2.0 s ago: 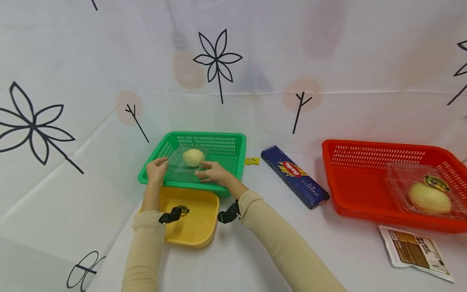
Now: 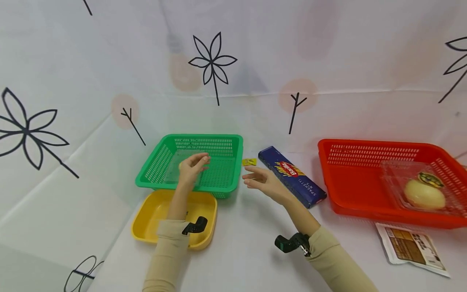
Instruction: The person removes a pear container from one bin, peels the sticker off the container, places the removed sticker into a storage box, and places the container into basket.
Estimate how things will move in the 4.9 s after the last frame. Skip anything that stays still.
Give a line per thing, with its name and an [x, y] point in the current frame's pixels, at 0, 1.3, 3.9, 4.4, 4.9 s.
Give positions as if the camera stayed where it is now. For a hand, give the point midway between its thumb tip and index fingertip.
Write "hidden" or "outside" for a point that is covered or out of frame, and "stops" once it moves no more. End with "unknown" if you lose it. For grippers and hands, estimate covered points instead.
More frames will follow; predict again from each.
clear plastic pear container: [421, 188] [421, 188] [386, 183] [384, 182] [390, 171]
black and yellow sticker: [431, 180] [431, 180] [397, 177] [393, 173] [401, 163]
left hand: [214, 156] [289, 175] [383, 180] [380, 178] [374, 165]
right hand: [253, 175] [341, 190] unknown

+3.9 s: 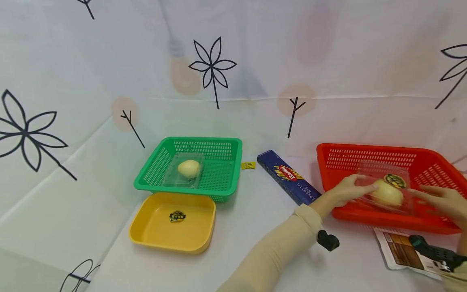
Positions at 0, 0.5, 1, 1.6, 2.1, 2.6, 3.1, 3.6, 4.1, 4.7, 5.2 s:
clear plastic pear container: [385, 187] [382, 186] [387, 175] [380, 177] [359, 182] [333, 189] [308, 194] [291, 204] [281, 216] [276, 218] [277, 218]
black and yellow sticker: [395, 181] [391, 177] [399, 167] [394, 167] [372, 172] [344, 179] [319, 187] [301, 197] [290, 207] [284, 211] [283, 210]
left hand: [381, 184] [378, 182] [372, 169] [360, 171] [337, 181] [310, 192] [290, 202] [273, 215] [264, 225] [261, 223] [279, 206]

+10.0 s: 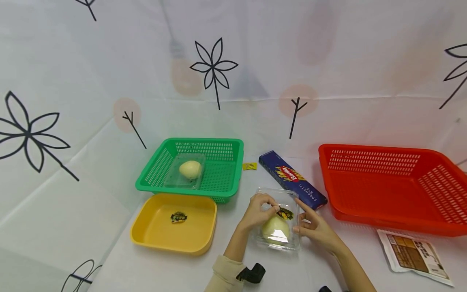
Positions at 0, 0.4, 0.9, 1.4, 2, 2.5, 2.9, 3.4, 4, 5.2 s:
black and yellow sticker: [285, 213] [285, 214] [285, 215] [284, 215] [284, 214] [283, 214] [283, 214] [282, 213] [282, 212] [259, 207]
left hand: [285, 210] [284, 210] [284, 211] [283, 211] [283, 210] [282, 210] [282, 209] [282, 208] [280, 208] [256, 208]

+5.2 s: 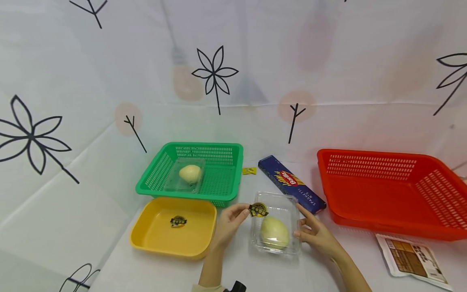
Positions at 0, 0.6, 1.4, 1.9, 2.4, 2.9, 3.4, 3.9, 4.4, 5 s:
clear plastic pear container: [276, 223] [276, 223] [276, 223] [276, 223] [276, 223] [276, 223] [276, 223] [273, 206] [253, 171] [225, 158]
black and yellow sticker: [258, 210] [206, 219] [198, 230] stops
left hand: [255, 211] [206, 217] [199, 231] [201, 228] [209, 214] [249, 221] [263, 229] [260, 216] [237, 187] [211, 172]
right hand: [302, 219] [303, 219] [302, 219] [303, 219] [303, 219] [303, 220] [304, 224] [302, 210] [280, 178] [248, 165]

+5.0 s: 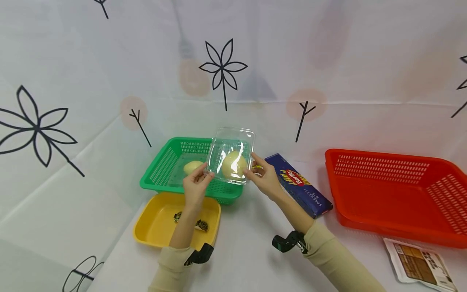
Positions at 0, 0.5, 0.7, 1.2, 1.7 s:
clear plastic pear container: [231, 156] [222, 162] [221, 166] [220, 171] [222, 171]
left hand: [217, 169] [209, 170] [210, 171] [209, 174] [210, 175]
right hand: [254, 163] [242, 165] [242, 166] [239, 169] [237, 173]

